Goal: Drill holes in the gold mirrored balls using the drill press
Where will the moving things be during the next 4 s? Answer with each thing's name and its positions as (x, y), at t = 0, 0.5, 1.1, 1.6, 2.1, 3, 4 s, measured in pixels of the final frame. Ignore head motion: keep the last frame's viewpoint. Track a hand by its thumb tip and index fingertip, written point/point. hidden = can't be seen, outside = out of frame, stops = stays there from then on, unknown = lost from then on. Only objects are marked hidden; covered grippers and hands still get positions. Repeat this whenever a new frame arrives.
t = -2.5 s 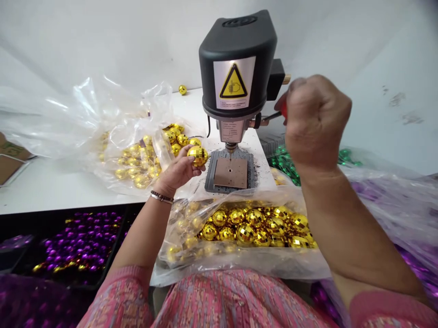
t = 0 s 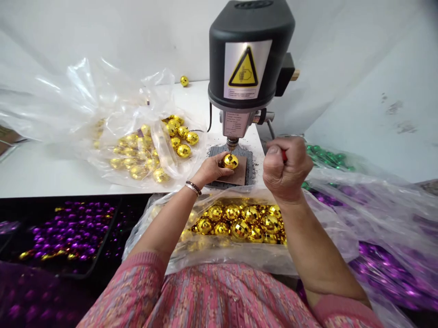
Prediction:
drill press lever with red handle: (275, 140) (285, 102) (289, 99) (288, 101) (289, 96) (289, 81) (283, 134)
gold mirrored ball: (231, 162) (228, 163) (288, 214) (288, 214) (288, 214) (288, 214) hidden
gold mirrored ball: hidden hidden hidden (187, 151) (204, 152) hidden (231, 162)
left hand: (233, 173)/(231, 153) (231, 174)/(229, 155) (242, 177)/(247, 162) (190, 152)/(186, 150) (205, 152)/(204, 149) unknown
right hand: (272, 149)/(264, 150) (312, 65)/(293, 102) (309, 52)/(290, 90) (310, 50)/(289, 92) (311, 44)/(298, 85) outside/(300, 57) (279, 132)/(276, 142)

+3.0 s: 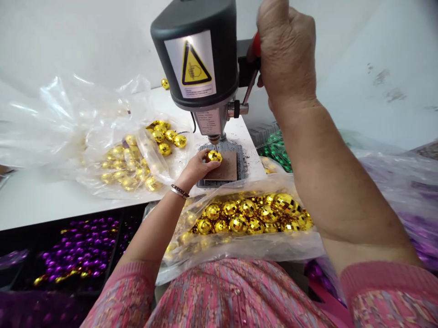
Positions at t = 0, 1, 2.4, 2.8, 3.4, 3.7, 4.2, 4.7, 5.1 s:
drill press lever with red handle: (255, 69) (254, 126) (254, 91) (249, 94) (252, 96) (254, 67) (256, 68) (255, 68) (245, 110)
gold mirrored ball: hidden (217, 161) (278, 227) stops
gold mirrored ball: hidden hidden (172, 144) (175, 145) (179, 147) (197, 159) (211, 159) (219, 159) (218, 160)
right hand: outside/(259, 43) (250, 125)/(249, 135) (263, 44)/(252, 82) (260, 53)/(256, 91) (263, 47)/(259, 92) outside/(257, 47) outside/(264, 42) outside/(257, 45) (252, 92)/(257, 111)

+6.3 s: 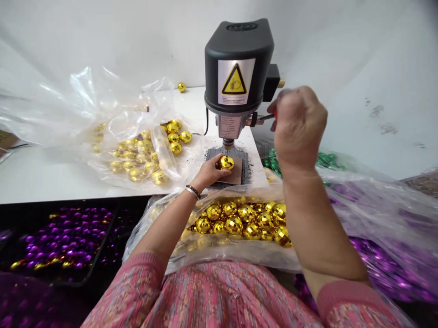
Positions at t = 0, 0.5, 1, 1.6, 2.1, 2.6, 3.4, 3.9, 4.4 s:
drill press lever with red handle: (271, 116) (274, 110) (273, 113) (273, 114) (273, 115) (274, 116) (272, 136) (265, 137) (271, 119)
gold mirrored ball: (227, 163) (217, 195) hidden hidden hidden hidden hidden hidden hidden
gold mirrored ball: (176, 148) (176, 148) (191, 151) (209, 156) (221, 160) (228, 162) stops
left hand: (230, 173)/(227, 157) (216, 204)/(222, 181) unknown
right hand: (283, 96)/(274, 119) (290, 75)/(276, 102) (292, 82)/(280, 110) (288, 83)/(281, 111) (285, 82)/(283, 112) (286, 83)/(282, 115) (268, 138)/(264, 148) (267, 146)/(257, 149) (285, 103)/(273, 126)

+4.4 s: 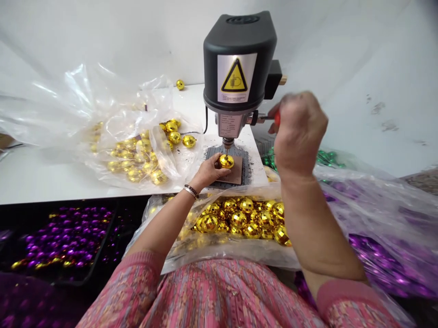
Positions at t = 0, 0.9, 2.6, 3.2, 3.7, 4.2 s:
drill press lever with red handle: (272, 117) (276, 108) (279, 85) (275, 106) (270, 136) (266, 138)
gold mirrored ball: (189, 142) (189, 141) hidden (229, 160) stops
left hand: (230, 171)/(227, 158) (184, 143)/(185, 138) unknown
right hand: (287, 100)/(274, 123) (294, 72)/(281, 105) (303, 25)/(289, 64) (284, 68)/(288, 94) (268, 139)/(263, 147) (264, 148)/(257, 149)

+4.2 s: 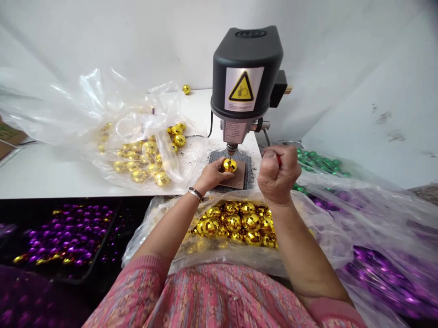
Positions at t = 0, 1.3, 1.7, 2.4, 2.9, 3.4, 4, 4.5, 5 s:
drill press lever with red handle: (270, 145) (275, 124) (275, 130) (272, 128) (273, 131) (272, 132) (271, 127) (282, 105) (285, 102)
gold mirrored ball: hidden hidden hidden (189, 150) (91, 183) hidden hidden hidden hidden
gold mirrored ball: hidden hidden hidden hidden (181, 139) (181, 139) (190, 134) (208, 148) (228, 164)
left hand: (233, 175)/(231, 161) (159, 153)/(141, 149) (162, 149)/(165, 144) (189, 159)/(188, 142) (87, 183)/(96, 182) (179, 151)/(181, 141) (196, 140)/(192, 137) unknown
right hand: (268, 155)/(261, 156) (288, 108)/(279, 124) (287, 118)/(276, 128) (288, 116)/(277, 131) (286, 123)/(277, 133) (284, 124)/(275, 135) (283, 123)/(274, 135) (297, 62)/(291, 92) (303, 56)/(296, 88)

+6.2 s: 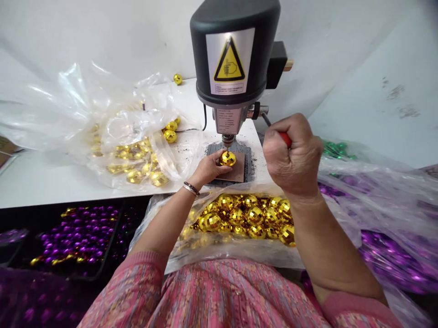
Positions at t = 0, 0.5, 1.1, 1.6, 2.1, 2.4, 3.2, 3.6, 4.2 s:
drill press lever with red handle: (275, 130) (269, 133) (275, 104) (274, 107) (273, 107) (275, 104) (279, 76) (279, 80) (275, 131)
gold mirrored ball: (228, 159) (228, 160) (223, 160) (232, 233) stops
gold mirrored ball: (170, 137) (170, 137) (170, 137) (170, 137) (178, 136) (198, 150) (223, 158) (228, 160) (228, 159)
left hand: (230, 169)/(227, 149) (231, 170)/(228, 150) (229, 169)/(226, 156) (184, 141)/(185, 137) (184, 137)/(179, 138) (200, 151)/(201, 146) (228, 163)/(225, 154) (232, 168)/(227, 150) (233, 168)/(230, 151)
right hand: (271, 129)/(270, 140) (269, 143)/(260, 145) (299, 69)/(287, 103) (295, 75)/(280, 102) (296, 81)/(278, 111) (303, 62)/(286, 103) (309, 1)/(289, 47) (302, 6)/(290, 48) (269, 133)/(265, 140)

